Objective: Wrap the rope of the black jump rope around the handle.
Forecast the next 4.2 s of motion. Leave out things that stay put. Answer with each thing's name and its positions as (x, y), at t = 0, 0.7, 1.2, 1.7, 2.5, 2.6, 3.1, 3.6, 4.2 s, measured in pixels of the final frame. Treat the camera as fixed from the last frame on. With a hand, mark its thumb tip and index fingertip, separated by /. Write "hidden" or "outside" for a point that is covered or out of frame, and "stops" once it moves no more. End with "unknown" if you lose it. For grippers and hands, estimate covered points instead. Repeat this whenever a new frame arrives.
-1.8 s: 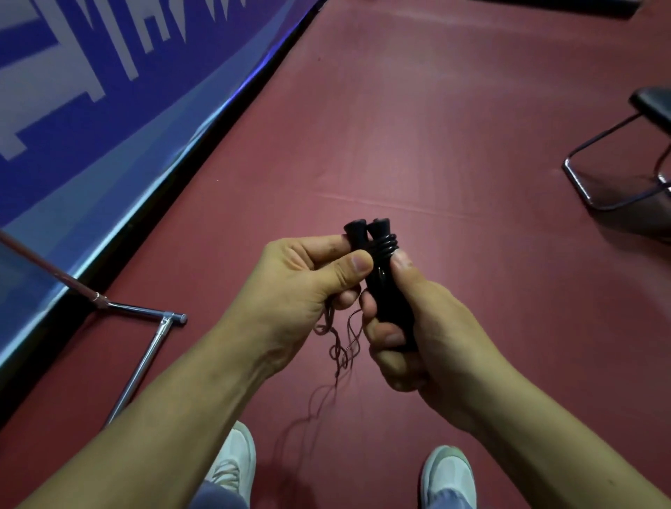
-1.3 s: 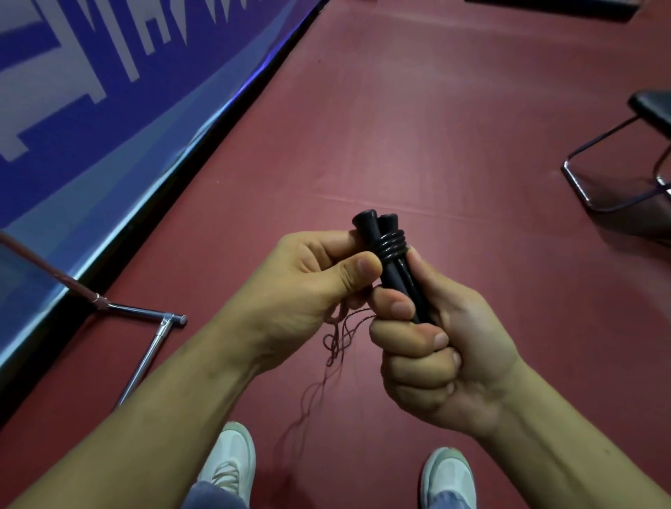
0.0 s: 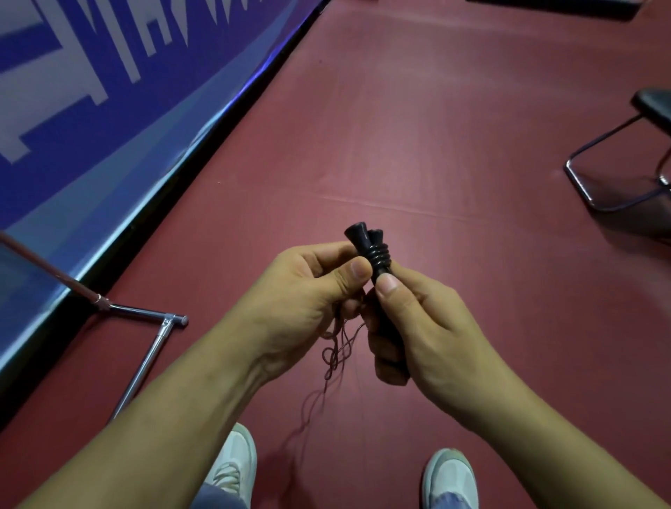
black jump rope: (380, 289) (372, 292) (384, 280) (389, 274) (366, 275) (368, 275) (378, 275) (372, 268) (385, 266)
left hand: (375, 263)/(392, 258) (374, 267)/(368, 265) (362, 268)/(361, 294) (383, 261)/(359, 279) (369, 244)/(369, 257) (372, 243)/(373, 257) (357, 262)/(367, 273) (350, 249)/(345, 286) (374, 249)/(390, 216)
right hand: (378, 278)/(352, 294) (382, 259)/(344, 318) (405, 244)/(365, 305) (405, 236)/(383, 300) (363, 274)/(351, 307) (374, 264)/(358, 312) (395, 256)/(366, 312) (384, 254)/(374, 315) (382, 245)/(382, 313)

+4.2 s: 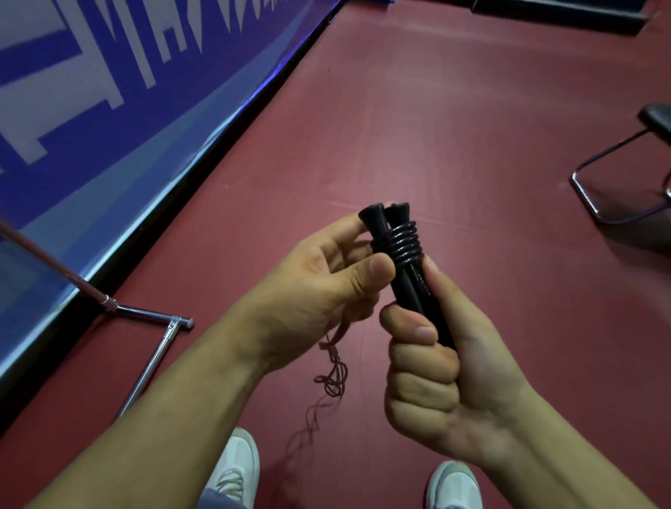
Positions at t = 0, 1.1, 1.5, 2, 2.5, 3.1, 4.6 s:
black jump rope: (408, 278) (404, 275) (408, 274) (390, 286) (407, 283) (406, 284) (423, 278)
left hand: (399, 261)/(411, 227) (380, 270)/(392, 227) (398, 268)/(416, 253) (395, 267)/(388, 263) (404, 282)/(403, 266) (386, 295)/(368, 300) (409, 287)/(421, 277)
right hand: (403, 257)/(406, 325) (420, 254)/(412, 315) (398, 265)/(402, 321) (393, 265)/(378, 306) (423, 251)/(401, 319) (424, 256)/(409, 320) (447, 245)/(428, 314)

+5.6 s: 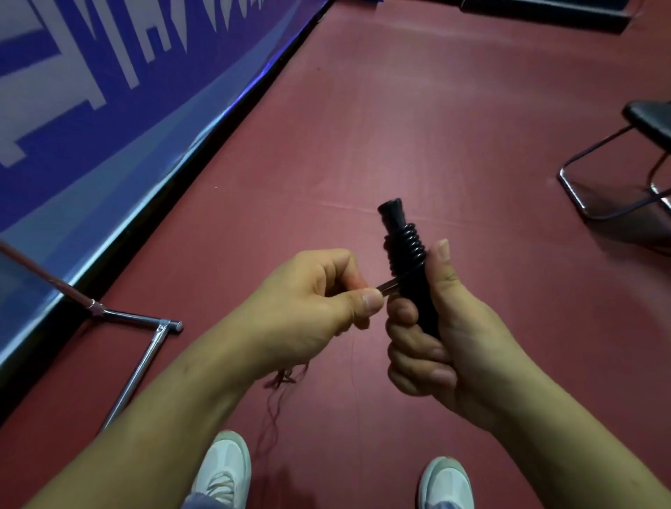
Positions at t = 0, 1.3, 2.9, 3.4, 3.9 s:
black jump rope: (412, 273) (383, 282) (398, 276) (385, 277) (374, 277)
left hand: (379, 300)/(366, 308) (372, 279)/(381, 267) (388, 286)/(372, 307) (401, 289)/(361, 292) (392, 290)/(348, 307)
right hand: (449, 240)/(411, 318) (365, 290)/(358, 245) (428, 241)/(410, 315) unknown

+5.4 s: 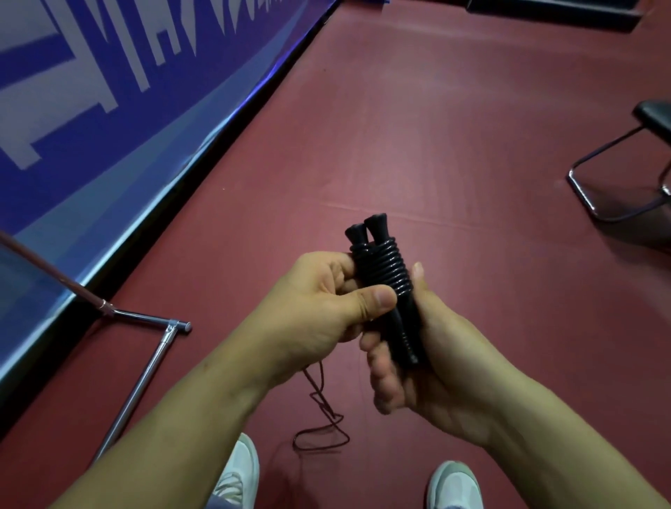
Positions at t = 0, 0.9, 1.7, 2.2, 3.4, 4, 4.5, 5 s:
black jump rope: (390, 288) (404, 285) (377, 278) (378, 363) (412, 321) (378, 380) (368, 383) (417, 323)
left hand: (389, 297)/(392, 299) (392, 296)/(409, 286) (377, 289)/(372, 281) (386, 349)/(353, 363) (380, 324)/(353, 332) (386, 357)/(373, 351) (372, 335)/(367, 343) (371, 312)/(376, 344)
right hand: (410, 259)/(361, 326) (403, 276)/(395, 324) (384, 280)/(368, 291) (359, 381)/(368, 343) (386, 320)/(387, 328) (357, 389)/(406, 399) (358, 375)/(367, 402) (417, 305)/(404, 298)

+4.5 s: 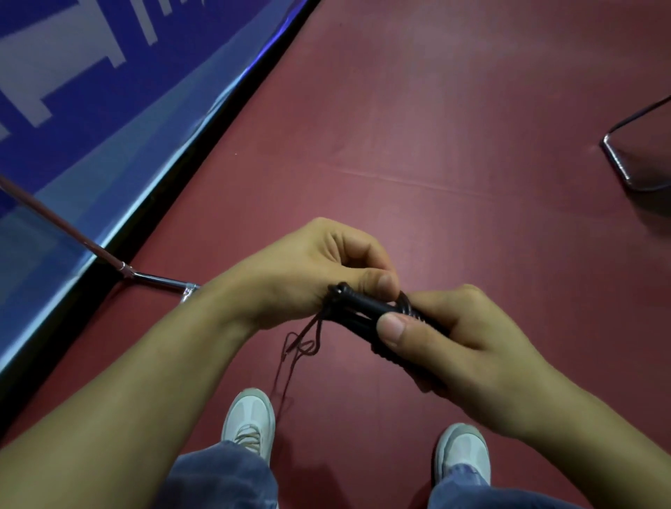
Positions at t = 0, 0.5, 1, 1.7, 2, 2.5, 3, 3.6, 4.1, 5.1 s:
black jump rope: (393, 334) (446, 276) (459, 273) (424, 292) (420, 313) (417, 322) (456, 284) (451, 289) (431, 307) (458, 288)
left hand: (398, 288)/(392, 295) (395, 266)/(400, 298) (417, 286)/(397, 308) (407, 295)/(380, 300) (415, 288)/(373, 307) (411, 266)/(393, 275) (415, 280)/(428, 282) (417, 269)/(405, 318) (405, 309)/(371, 324) (404, 256)/(401, 282)
right hand: (386, 322)/(391, 354) (449, 254)/(433, 248) (465, 237)/(433, 230) (395, 303)/(411, 292) (379, 338)/(405, 314) (394, 332)/(399, 344) (457, 259)/(443, 287) (417, 297)/(423, 271) (384, 319)/(429, 309) (433, 303)/(438, 286)

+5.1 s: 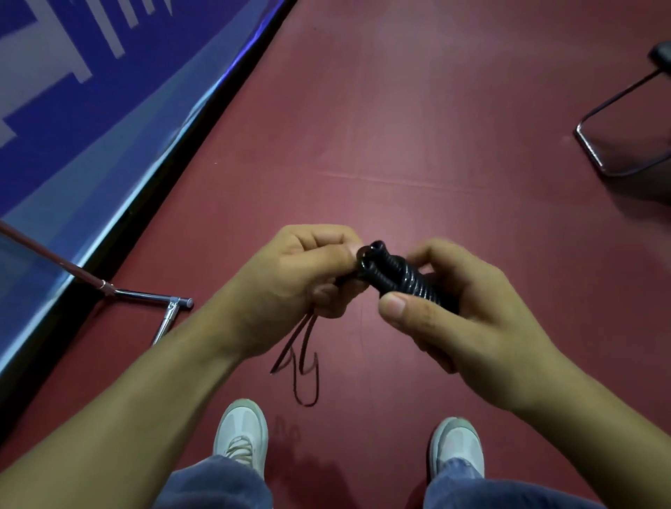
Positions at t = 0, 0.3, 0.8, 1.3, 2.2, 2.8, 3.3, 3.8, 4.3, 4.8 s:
black jump rope: (417, 289) (430, 280) (425, 285) (411, 292) (417, 339) (423, 325) (425, 306) (408, 318) (399, 314) (389, 346)
left hand: (366, 260)/(364, 285) (379, 260)/(377, 292) (383, 290)/(372, 333) (369, 299)/(351, 330) (347, 306)/(393, 283) (396, 295)/(377, 298) (381, 283)/(356, 315) (386, 308)/(357, 346) (376, 312)/(368, 355) (382, 266)/(365, 303)
right hand: (388, 306)/(399, 287) (388, 293)/(398, 264) (393, 300)/(398, 263) (377, 301)/(391, 295) (401, 278)/(381, 347) (406, 249)/(356, 313) (405, 231)/(376, 266) (385, 250)/(379, 306) (358, 339)/(369, 311) (345, 356)/(379, 352)

